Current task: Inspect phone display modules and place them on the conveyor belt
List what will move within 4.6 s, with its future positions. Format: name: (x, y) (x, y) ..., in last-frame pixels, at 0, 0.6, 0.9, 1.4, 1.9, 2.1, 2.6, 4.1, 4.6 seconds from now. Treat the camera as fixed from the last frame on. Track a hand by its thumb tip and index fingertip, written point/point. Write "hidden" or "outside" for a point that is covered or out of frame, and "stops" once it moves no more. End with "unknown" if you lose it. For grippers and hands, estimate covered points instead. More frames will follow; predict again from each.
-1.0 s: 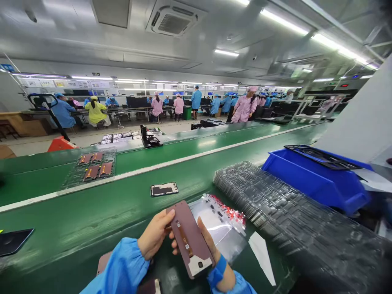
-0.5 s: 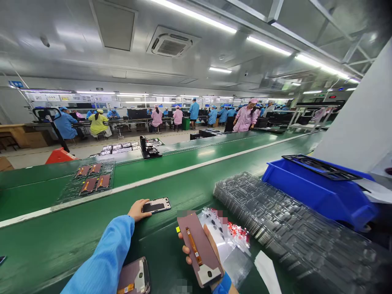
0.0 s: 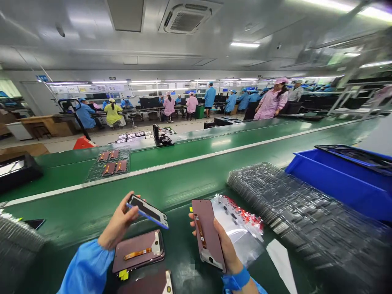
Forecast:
phone display module with yellow tab: (208, 234) (181, 263) (180, 279) (175, 283) (175, 283) (175, 284) (175, 288) (160, 267) (173, 235)
blue-edged phone frame: (148, 212) (163, 286) (162, 286) (166, 286) (167, 286) (167, 286) (168, 289) (159, 268) (172, 236)
left hand: (139, 204)/(134, 191) outside/(153, 243) outside/(161, 247) outside/(164, 246) outside/(164, 246) outside/(164, 246) outside/(165, 249) (142, 236)/(151, 235) (171, 278)/outside
right hand: (213, 218)/(197, 212) outside/(181, 255) outside/(173, 262) outside/(169, 269) outside/(167, 270) outside/(167, 272) outside/(166, 275) (180, 282)/(172, 290) (187, 258)/(177, 255)

